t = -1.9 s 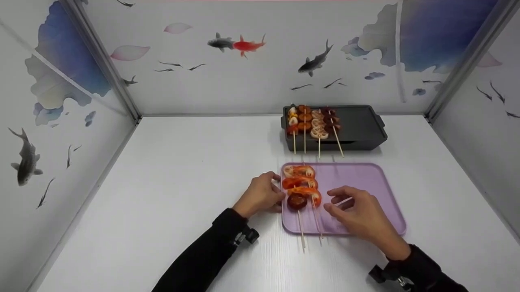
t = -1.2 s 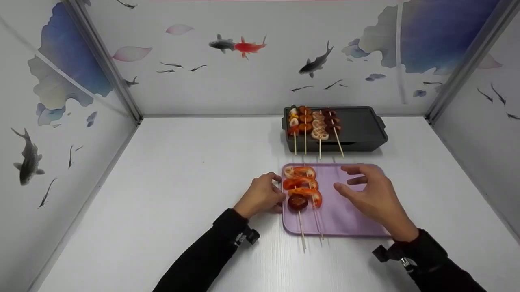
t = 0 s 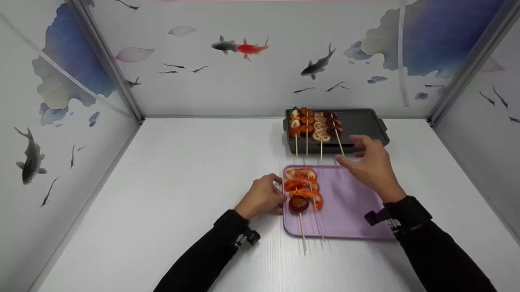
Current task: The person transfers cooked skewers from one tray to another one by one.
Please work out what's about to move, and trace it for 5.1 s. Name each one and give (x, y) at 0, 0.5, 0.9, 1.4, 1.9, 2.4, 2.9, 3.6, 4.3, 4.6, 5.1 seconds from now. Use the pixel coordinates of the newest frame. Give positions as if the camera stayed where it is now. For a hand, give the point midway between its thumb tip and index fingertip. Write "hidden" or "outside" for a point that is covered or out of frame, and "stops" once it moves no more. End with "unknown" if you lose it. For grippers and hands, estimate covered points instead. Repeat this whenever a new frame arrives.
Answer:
dark red octopus tentacle skewer: (335, 129) (335, 129) (335, 129) (335, 129) (335, 130) (335, 130) (336, 129) (337, 131) (336, 137) (337, 142) (340, 150)
right hand: (347, 150) (341, 144) (341, 143) (340, 144) (342, 145) (341, 146) (342, 146) (343, 149) (343, 161) (344, 166) (347, 176)

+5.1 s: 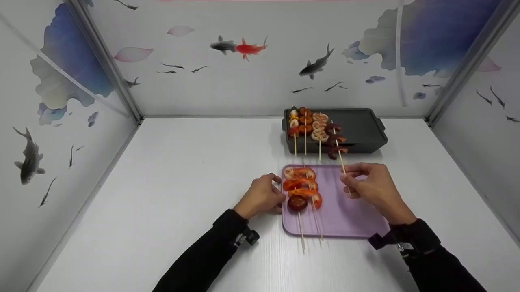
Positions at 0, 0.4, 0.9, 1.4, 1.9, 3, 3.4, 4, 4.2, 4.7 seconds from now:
dark red octopus tentacle skewer: (338, 149) (340, 154) (341, 159) (341, 165) (339, 170) (335, 181) (333, 184) (330, 190) stops
right hand: (345, 175) (347, 181) (347, 186) (348, 194) (346, 199) (344, 210) (343, 214) (340, 219) stops

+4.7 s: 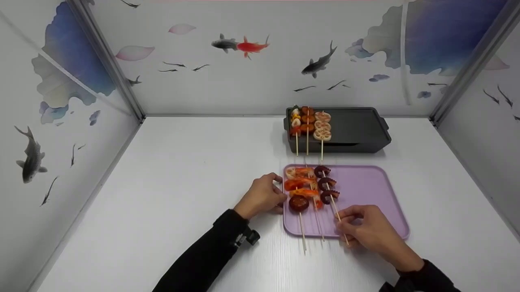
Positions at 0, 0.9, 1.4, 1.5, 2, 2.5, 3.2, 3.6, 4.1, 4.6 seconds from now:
right hand: (341, 223) (339, 225) (338, 223) (338, 222) (339, 219) (342, 216) (346, 206) (348, 198) (348, 185) (349, 174)

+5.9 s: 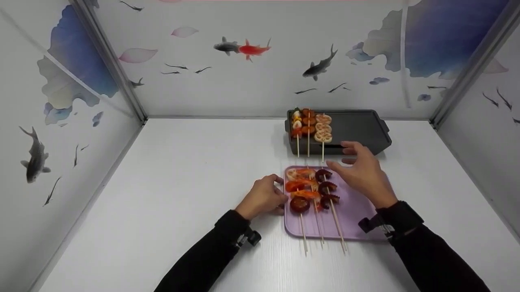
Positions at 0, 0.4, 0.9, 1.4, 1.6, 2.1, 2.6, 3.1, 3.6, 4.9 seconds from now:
right hand: (339, 154) (333, 151) (329, 149) (326, 147) (325, 147) (326, 150) (326, 150) (328, 151) (328, 154) (334, 157)

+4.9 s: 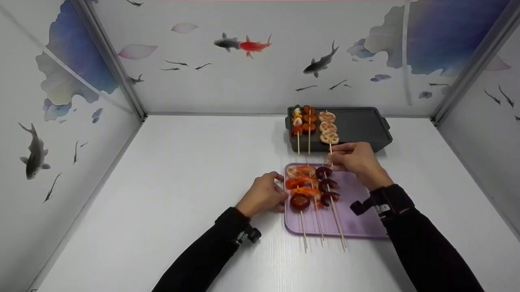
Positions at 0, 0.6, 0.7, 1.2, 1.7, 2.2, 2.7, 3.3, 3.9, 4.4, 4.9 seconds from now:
lotus root slice skewer: (329, 136) (332, 139) (332, 140) (336, 144) (339, 150) (343, 153) (345, 158) (348, 165) (347, 172) (348, 180) (347, 188)
right hand: (334, 154) (337, 158) (337, 159) (341, 165) (345, 172) (348, 176) (351, 182) (355, 190) (354, 198) (357, 207) (357, 214)

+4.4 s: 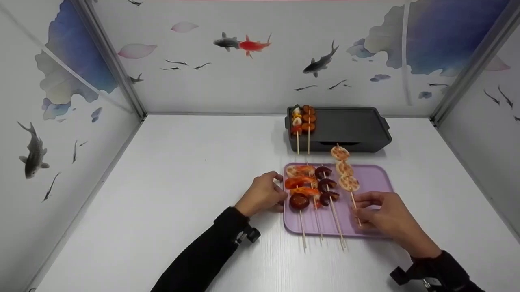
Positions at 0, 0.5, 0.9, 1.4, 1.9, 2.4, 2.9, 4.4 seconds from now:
lotus root slice skewer: (348, 180) (347, 188) (347, 192) (346, 197) stops
right hand: (356, 207) (356, 214) (357, 218) (355, 220) (355, 221) (355, 220) (355, 217) (357, 189)

